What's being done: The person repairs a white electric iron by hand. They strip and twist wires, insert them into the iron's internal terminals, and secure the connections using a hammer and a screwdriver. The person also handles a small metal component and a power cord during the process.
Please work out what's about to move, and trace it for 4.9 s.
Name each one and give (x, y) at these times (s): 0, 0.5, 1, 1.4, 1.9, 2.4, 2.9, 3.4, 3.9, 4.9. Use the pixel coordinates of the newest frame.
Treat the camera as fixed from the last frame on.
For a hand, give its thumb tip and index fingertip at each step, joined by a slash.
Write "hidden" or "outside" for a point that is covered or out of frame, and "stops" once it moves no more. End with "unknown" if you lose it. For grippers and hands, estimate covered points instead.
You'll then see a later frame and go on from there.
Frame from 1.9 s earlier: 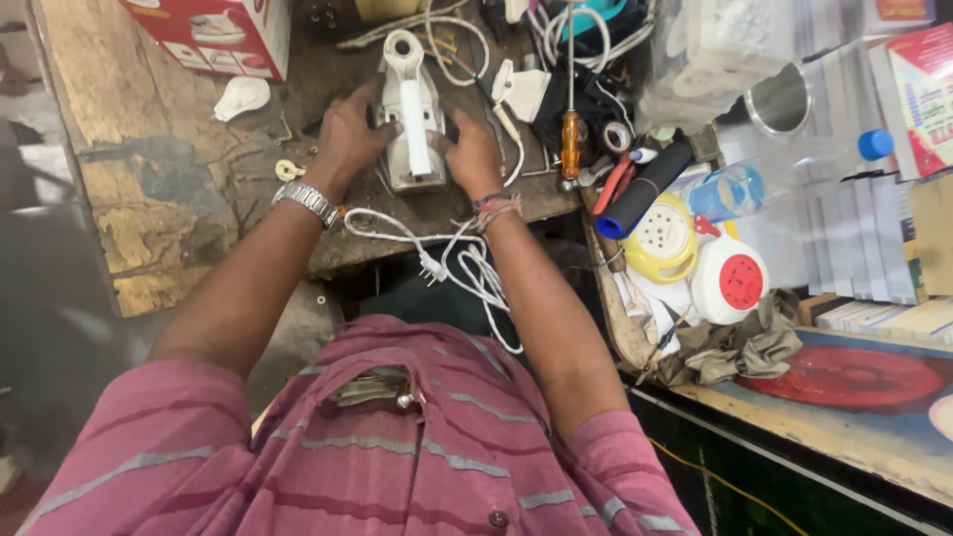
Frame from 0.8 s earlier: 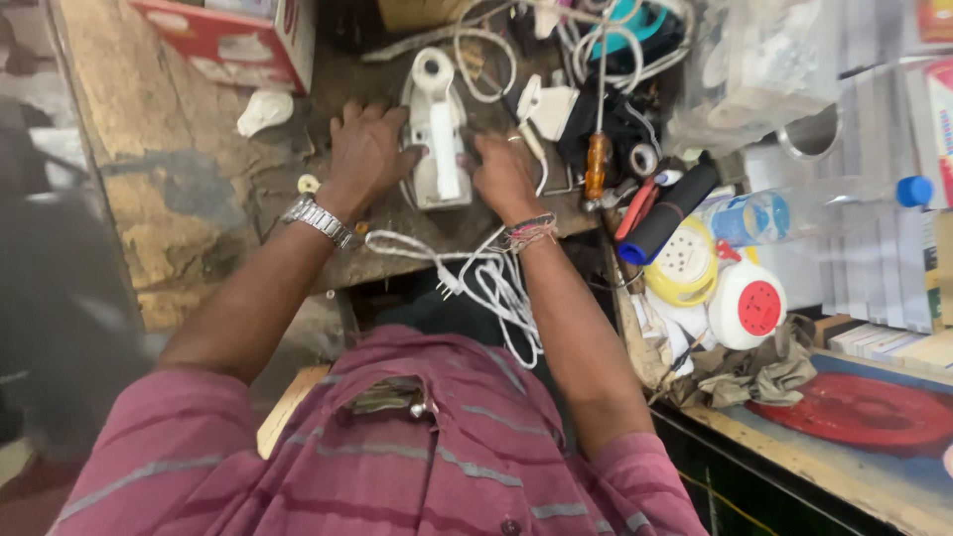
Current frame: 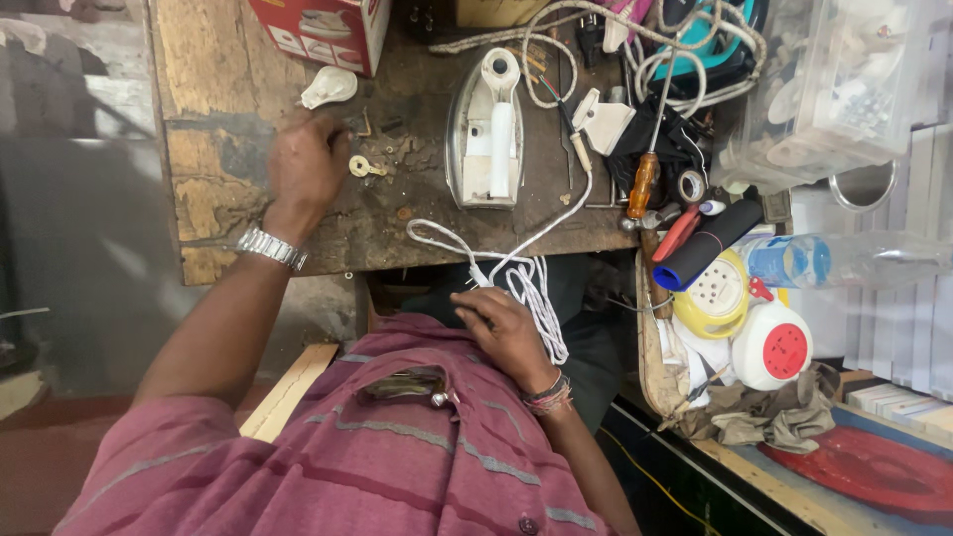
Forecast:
thin metal screw: hidden hidden hidden (461, 177) (513, 169) (512, 169) (511, 166) (493, 194) (471, 216) hidden
left hand: (343, 136)/(340, 128) (359, 149)/(366, 139) (368, 190)/(359, 184) (454, 188)/(451, 175) (506, 176)/(509, 161) (503, 182)/(508, 160) (502, 175)/(510, 161) (476, 196)/(484, 190) (462, 214)/(464, 220) (297, 114)/(309, 115)
right hand: (460, 315)/(457, 296) (468, 320)/(466, 303) (464, 322)/(461, 305) (501, 214)/(508, 191) (517, 186)/(520, 170) (521, 183)/(521, 167) (523, 182)/(526, 163) (495, 213)/(500, 183) (475, 228)/(476, 209) (418, 286)/(421, 253)

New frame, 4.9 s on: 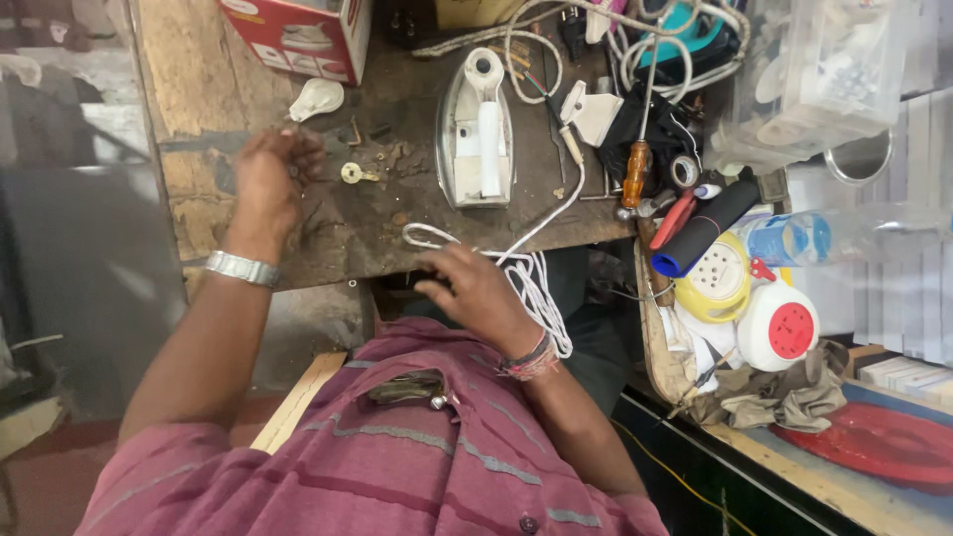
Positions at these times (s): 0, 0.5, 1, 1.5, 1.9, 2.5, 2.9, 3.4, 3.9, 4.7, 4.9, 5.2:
white electric iron: (475, 134) (475, 134) (475, 134) (475, 134) (475, 134) (475, 134) (475, 134) (475, 135) (469, 114) (483, 97) stops
thin metal screw: hidden hidden (470, 151) (490, 158) (478, 159) (471, 137) (479, 149) (437, 146) (466, 157) (501, 140) (500, 131) (501, 131)
left hand: (288, 127)/(300, 128) (298, 115)/(308, 112) (452, 149)/(454, 162) (486, 144)/(483, 170) (479, 159)/(467, 167) (458, 121)/(454, 148) (468, 143)/(464, 156) (430, 148)/(421, 143) (454, 162)/(449, 156) (493, 142)/(488, 132) (490, 134)/(488, 123) (491, 133)/(492, 120)
right hand: (419, 290)/(419, 256) (417, 311)/(415, 286) (494, 178)/(499, 151) (501, 174)/(506, 149) (486, 169)/(483, 162) (472, 188)/(476, 201) (501, 182)/(505, 158) (467, 204)/(503, 151) (437, 195)/(468, 149) (578, 232)/(588, 216) (598, 257)/(618, 233) (609, 257)/(634, 228)

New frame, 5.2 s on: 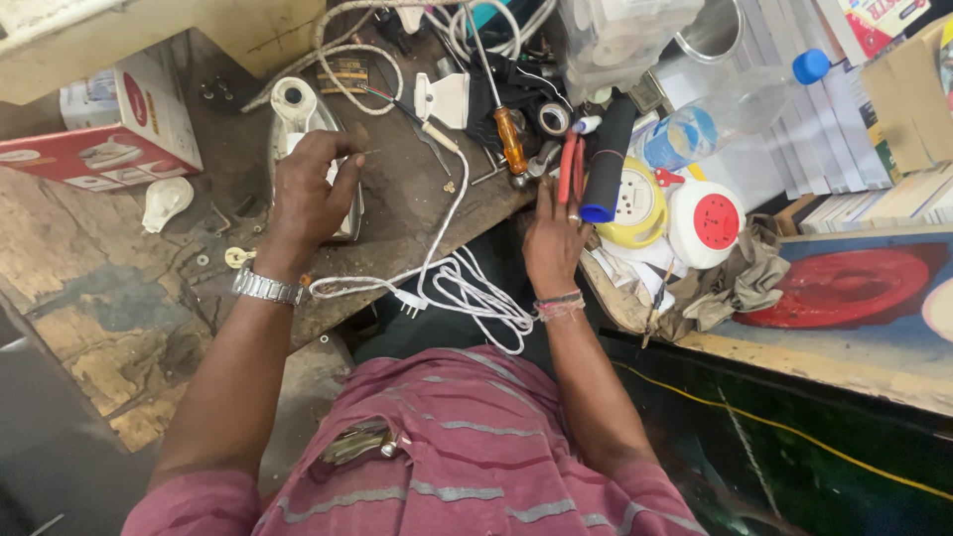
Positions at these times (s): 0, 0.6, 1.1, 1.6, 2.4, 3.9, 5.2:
thin metal screw: (368, 152) (372, 153) (370, 153) (369, 151) (372, 151) (411, 227) (408, 214)
wooden-handled hammer: (533, 171) (523, 196) (523, 198) (550, 223) (550, 223) (424, 232) (431, 230)
orange-handled screwdriver: (506, 131) (506, 131) (506, 131) (482, 157) (403, 138) (420, 150) (420, 150)
left hand: (359, 159)/(354, 146) (363, 160)/(355, 150) (361, 161)/(357, 150) (363, 158)/(356, 146) (364, 158)/(357, 148) (402, 227)/(399, 223) (398, 223)/(394, 215)
right hand: (536, 217)/(547, 181) (534, 220)/(537, 197) (530, 226)/(531, 195) (465, 165)/(487, 134) (413, 148)/(410, 134) (444, 249)/(432, 230) (421, 219)/(413, 205)

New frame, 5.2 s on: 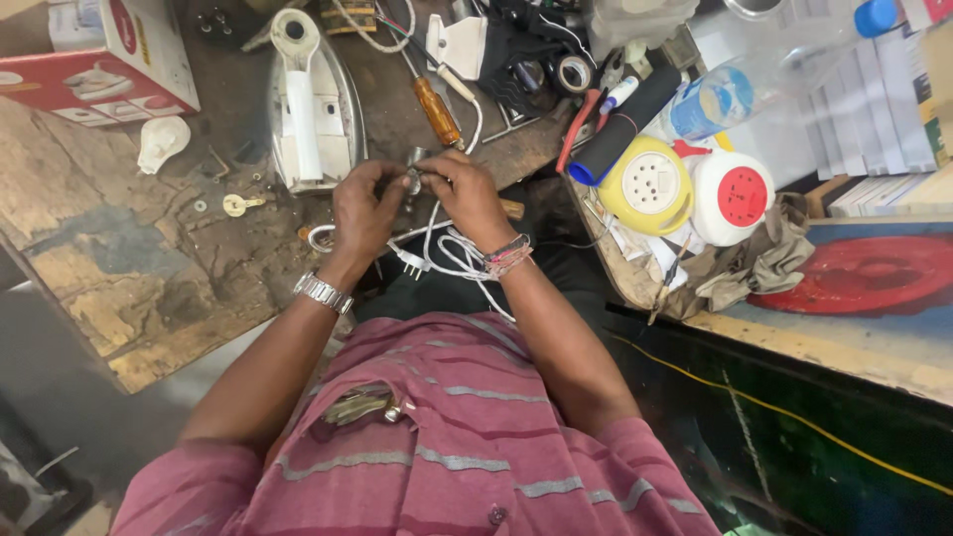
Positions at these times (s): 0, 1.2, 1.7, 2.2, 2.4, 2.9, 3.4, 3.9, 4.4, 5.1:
thin metal screw: (415, 171) (414, 179) (413, 180) (419, 170) (423, 155) (429, 129) (429, 122) (423, 134) (414, 167) (417, 164)
left hand: (405, 180)/(401, 172) (405, 191)/(402, 185) (405, 193)/(402, 184) (408, 183)/(403, 179) (413, 163)/(406, 154) (419, 134)/(417, 130) (415, 124)/(417, 142) (413, 135)/(413, 147) (409, 176)/(403, 167) (413, 175)/(406, 175)
right hand: (429, 178)/(421, 163) (443, 178)/(426, 163) (436, 181)/(419, 171) (438, 171)/(428, 152) (442, 158)/(436, 145) (445, 136)/(442, 120) (448, 140)/(445, 113) (443, 143)/(433, 129) (431, 164)/(418, 155) (438, 156)/(425, 152)

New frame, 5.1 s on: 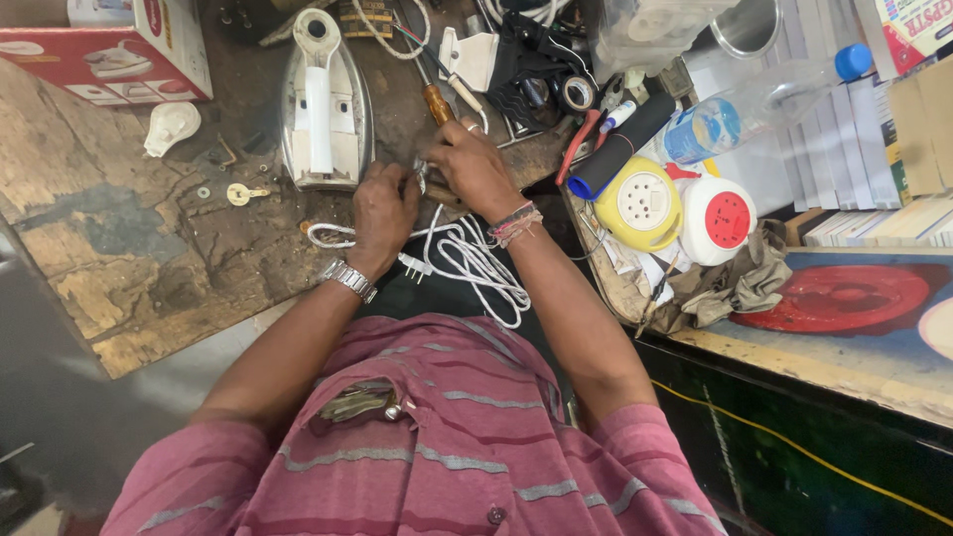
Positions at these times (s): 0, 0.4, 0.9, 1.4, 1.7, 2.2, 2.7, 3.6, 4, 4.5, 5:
thin metal screw: (418, 170) (415, 176) (417, 174) (413, 182) (416, 181) (407, 187) (406, 187) (415, 187) (415, 186) (419, 182) (420, 179)
steel socket wrench: (521, 138) (521, 138) (521, 138) (521, 138) (521, 138) (521, 138) (521, 138) (521, 138) (509, 125) (512, 143) (425, 183)
right hand: (440, 163)/(427, 158) (429, 183)/(420, 167) (438, 166)/(423, 154) (431, 185)/(424, 174) (430, 185)/(419, 169) (489, 139)/(489, 126) (506, 176)/(506, 165) (511, 147)/(513, 136) (503, 134)/(517, 121) (478, 163)/(481, 137) (428, 180)/(430, 156)

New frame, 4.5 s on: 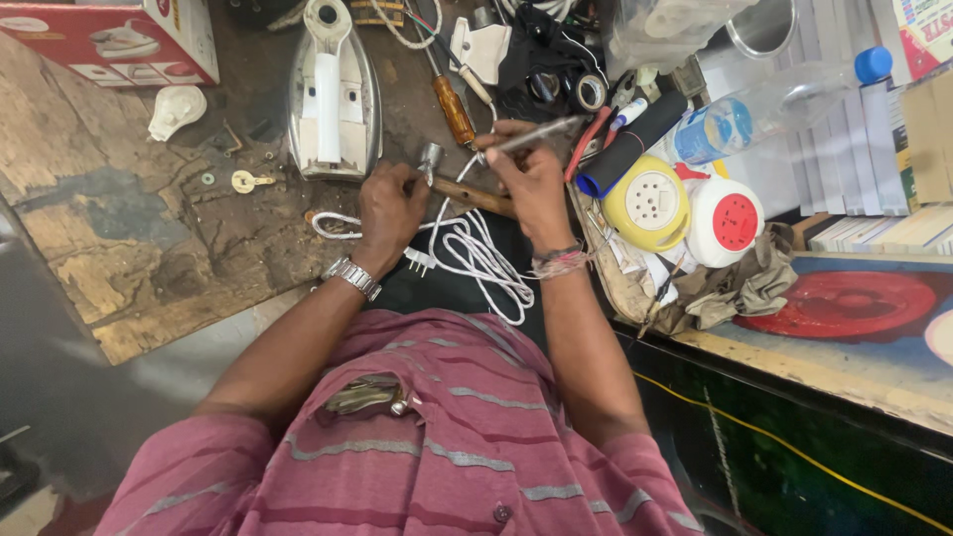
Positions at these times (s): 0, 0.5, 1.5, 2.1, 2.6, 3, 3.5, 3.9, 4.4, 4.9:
thin metal screw: (424, 174) (426, 171) (430, 170) (432, 173) (433, 172) (434, 169) (433, 170) (454, 152) (458, 152) (455, 162)
steel socket wrench: (529, 137) (444, 171) (444, 168) (430, 159) (429, 168) (441, 162) (485, 147) (512, 143) (515, 139) (500, 140)
left hand: (423, 182)/(416, 180) (425, 177)/(420, 175) (425, 182)/(421, 178) (427, 180)/(425, 175) (433, 179)/(426, 177) (432, 179)/(427, 175) (429, 179)/(424, 175) (442, 161)/(443, 163) (445, 148)/(445, 162) (448, 160)/(449, 163)
right hand: (486, 157)/(490, 130) (435, 173)/(437, 148) (436, 171)/(432, 143) (438, 171)/(438, 144) (442, 170)/(434, 149) (453, 162)/(448, 140) (478, 148)/(482, 133) (488, 161)/(489, 149) (473, 160)/(472, 149) (462, 167)/(462, 157)

